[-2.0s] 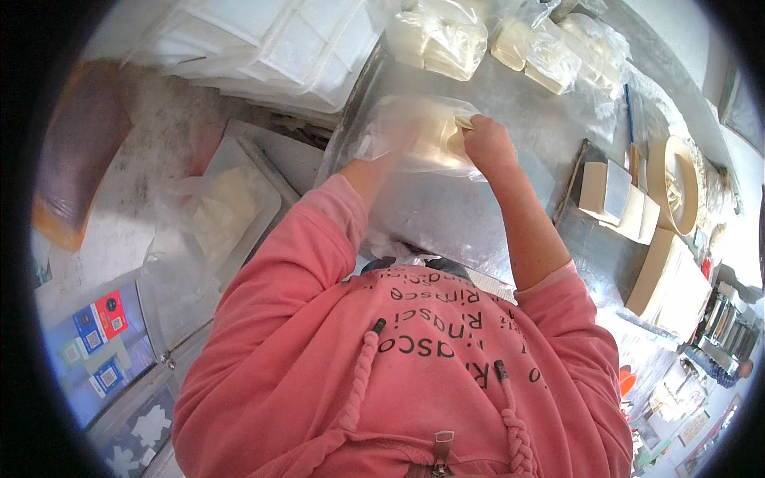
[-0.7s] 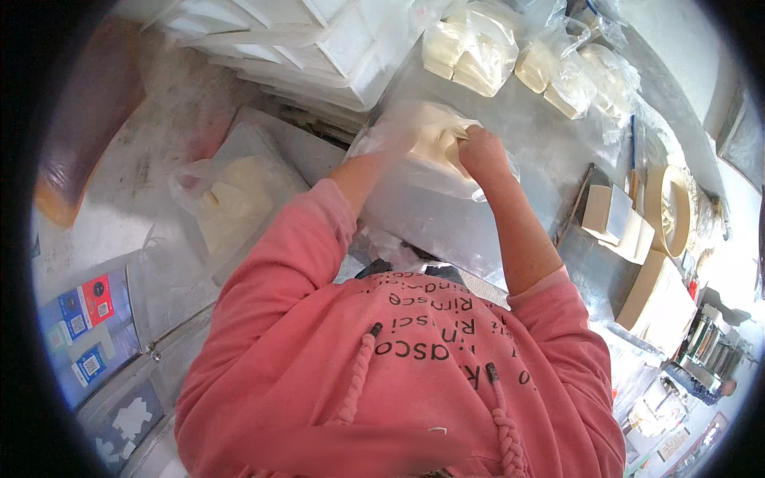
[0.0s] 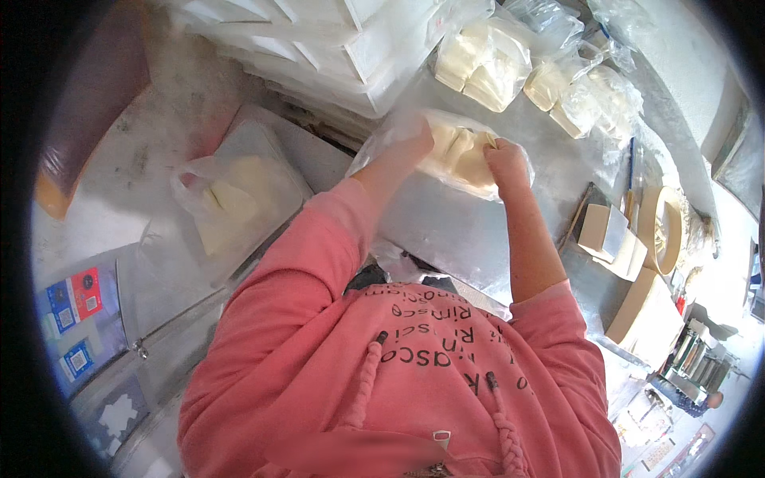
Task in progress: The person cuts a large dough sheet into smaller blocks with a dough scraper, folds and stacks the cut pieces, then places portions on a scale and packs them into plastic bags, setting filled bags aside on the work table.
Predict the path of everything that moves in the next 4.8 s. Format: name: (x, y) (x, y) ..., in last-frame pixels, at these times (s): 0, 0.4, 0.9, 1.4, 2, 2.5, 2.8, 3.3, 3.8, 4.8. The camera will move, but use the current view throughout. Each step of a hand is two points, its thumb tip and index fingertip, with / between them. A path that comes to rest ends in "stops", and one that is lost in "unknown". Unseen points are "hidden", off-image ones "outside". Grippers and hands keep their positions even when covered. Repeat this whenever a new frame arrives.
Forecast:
plastic bag of dough wrappers: (233, 201) (233, 201) (233, 201) (233, 201) (233, 201) (229, 202) (243, 206) (261, 182) (257, 187) (264, 178)
small stack of dough wrappers: (458, 153) (467, 157) (479, 164) (456, 151) (471, 161) hidden hidden hidden hidden hidden
left hand: (430, 125)/(417, 122) (438, 127)/(433, 121) (458, 150)/(460, 124) (434, 137)/(432, 143) (462, 168)/(458, 167) (160, 260)/(151, 257) (155, 246)/(155, 227) (154, 242)/(163, 234) (155, 255)/(163, 255) (157, 252)/(165, 237)
right hand: (485, 150)/(487, 151) (496, 154)/(497, 156) (510, 161)/(509, 162) (474, 145)/(473, 147) (475, 147)/(494, 138) (204, 196)/(199, 171) (208, 215)/(202, 206) (229, 181)/(222, 173) (214, 212)/(215, 202) (250, 196)/(262, 185)

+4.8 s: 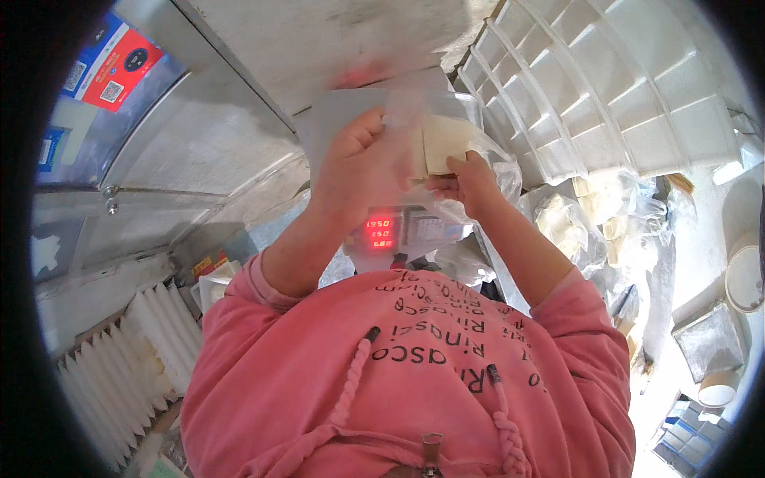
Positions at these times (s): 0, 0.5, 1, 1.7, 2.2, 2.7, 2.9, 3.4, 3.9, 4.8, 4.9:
plastic bag of dough wrappers: (433, 146) (432, 136) (419, 150) (406, 145) (371, 143) (390, 143) (392, 144) (407, 145) (330, 252) (551, 312) (553, 315)
plastic bag of dough wrappers: (626, 238) (626, 238) (626, 238) (626, 238) (624, 226) (614, 228) (617, 232) (654, 262) (477, 184) (427, 172) (427, 172)
left hand: (400, 129)/(416, 127) (479, 139)/(482, 119) (451, 114)/(450, 103) (372, 83)/(387, 88) (368, 112)/(347, 101) (397, 139)/(385, 126) (391, 130)/(386, 120) (398, 142)/(404, 115) (325, 237)/(330, 216) (583, 306)/(582, 301) (584, 307)/(582, 302)
right hand: (449, 159)/(451, 157) (509, 116)/(505, 94) (386, 139)/(387, 145) (415, 164)/(406, 146) (628, 235)/(623, 237) (646, 220)/(639, 217) (653, 224)/(648, 222) (718, 255)/(711, 237) (633, 166)/(606, 130) (596, 291)/(592, 276) (595, 292)/(593, 277)

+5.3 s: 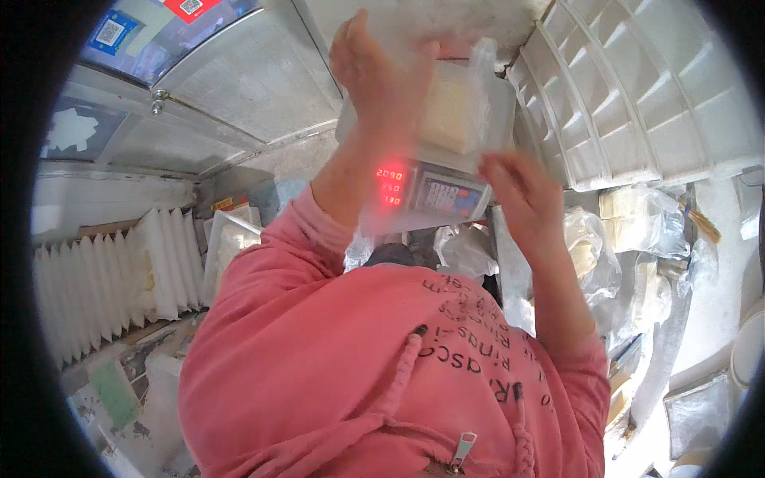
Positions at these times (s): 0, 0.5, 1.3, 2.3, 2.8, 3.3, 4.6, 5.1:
plastic bag of dough wrappers: (445, 108) (430, 113) (434, 118) (416, 103) (416, 103) (416, 103) (428, 107) (449, 109)
small stack of dough wrappers: hidden hidden (453, 117) (403, 84) (361, 115) (565, 273) hidden hidden
left hand: (430, 52)/(394, 30) (369, 77)/(378, 79) (369, 78)/(388, 75) (405, 77)/(409, 69) (361, 94)/(384, 94) (539, 262)/(541, 258) (360, 71)/(357, 74) (476, 71)/(469, 69)
right hand: (497, 172)/(495, 161) (470, 147)/(475, 138) (463, 131)/(465, 129) (445, 85)/(445, 85) (427, 104)/(421, 103) (578, 277)/(573, 270) (490, 76)/(502, 78) (469, 58)/(481, 51)

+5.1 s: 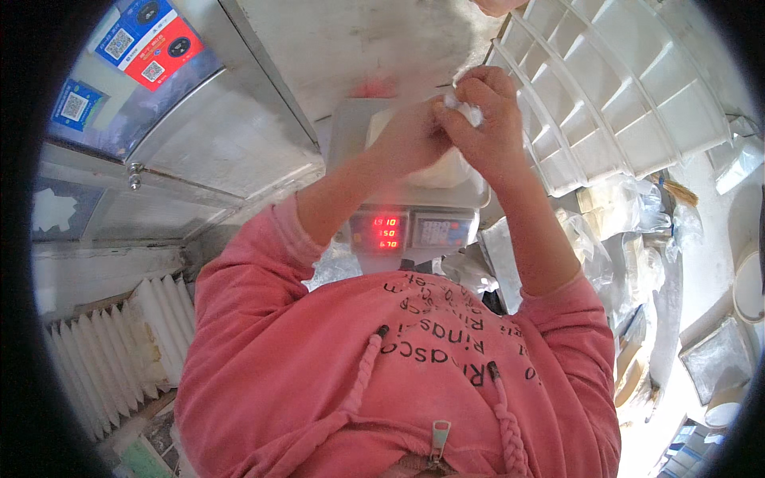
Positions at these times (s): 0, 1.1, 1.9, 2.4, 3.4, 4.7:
plastic bag of dough wrappers: (428, 149) (420, 159) (425, 157) (425, 157) (425, 157) (341, 367)
plastic bag of dough wrappers: (610, 209) hidden (598, 202) (600, 203) (624, 223) (417, 152)
left hand: (455, 118)/(447, 115) (411, 129)/(409, 117) (539, 201)/(547, 183) (446, 174)/(449, 161) (387, 170)/(399, 124) (320, 376)/(317, 373)
right hand: (449, 109)/(458, 100) (442, 143)/(423, 129) (626, 203)/(630, 202) (635, 208)/(636, 198) (680, 217)/(681, 214) (591, 261)/(589, 243)

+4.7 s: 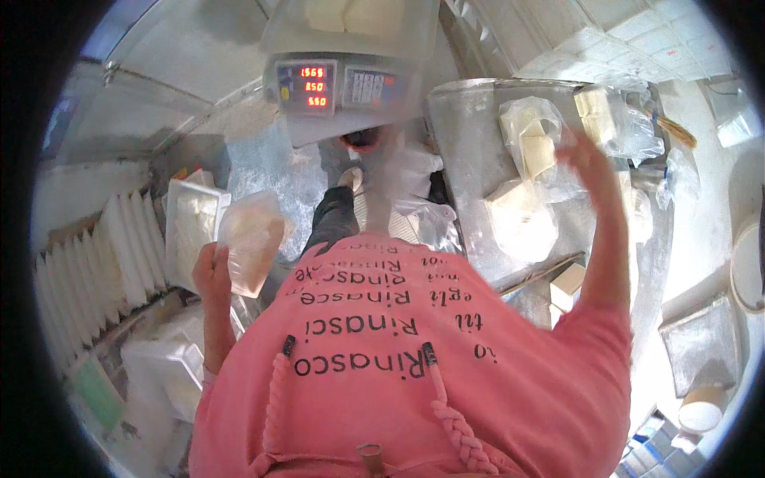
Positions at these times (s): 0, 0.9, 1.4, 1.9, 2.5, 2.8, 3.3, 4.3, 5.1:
plastic bag of dough wrappers: (521, 220) (347, 192) (145, 361) (182, 365) (186, 364) (186, 364) hidden hidden hidden
plastic bag of dough wrappers: (251, 243) (238, 357) (200, 406) (195, 361) (198, 385) (198, 385) hidden hidden hidden
plastic bag of dough wrappers: (356, 14) (356, 14) (356, 14) (356, 14) (356, 14) (356, 14) (368, 4) (338, 6) hidden
small stack of dough wrappers: hidden hidden hidden hidden hidden hidden hidden (333, 10) outside
left hand: (225, 248)/(224, 247) (238, 361)/(237, 360) (195, 408)/(193, 408) (195, 362)/(195, 362) (190, 369)/(178, 369) (179, 304)/(173, 296) outside outside outside
right hand: (561, 144)/(560, 127) (362, 168)/(361, 163) (128, 362)/(129, 360) (178, 370)/(179, 370) (175, 367)/(162, 365) (229, 190)/(230, 184) outside (338, 14)/(345, 18) outside

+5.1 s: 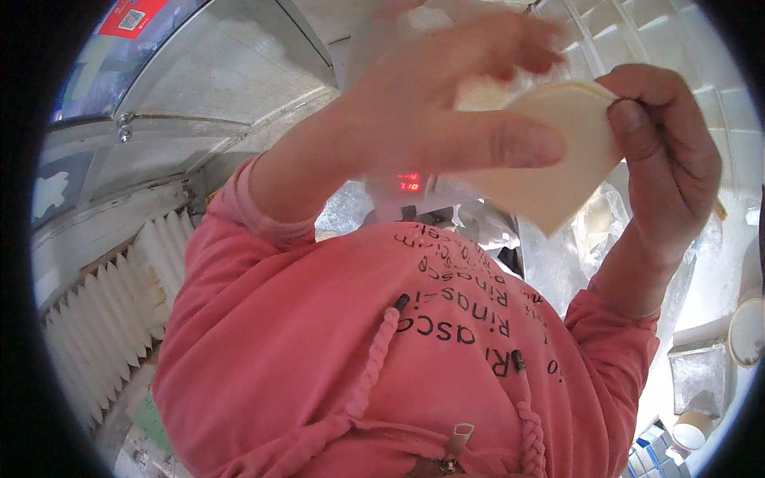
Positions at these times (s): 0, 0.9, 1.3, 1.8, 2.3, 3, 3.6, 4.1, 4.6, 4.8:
small stack of dough wrappers: (562, 153) (556, 261) (561, 266) (565, 265) (566, 263) (570, 243) (559, 261) (551, 260) (557, 268) (572, 259)
left hand: (522, 121)/(521, 48) (564, 233)/(577, 259) (569, 244)/(581, 264) (561, 278)/(568, 262) (575, 259)/(576, 271) (566, 249)/(567, 242) (562, 254)/(573, 246) (555, 255)/(558, 247) (558, 266)/(563, 256) (575, 259)/(578, 250)
right hand: (613, 110)/(595, 90) (552, 264)/(551, 261) (565, 271)/(559, 270) (583, 266)/(583, 263) (567, 265)/(561, 267) (571, 254)/(569, 253) (571, 257)/(567, 254) (571, 260)/(581, 250) (578, 258)/(584, 250) (591, 260)/(579, 250)

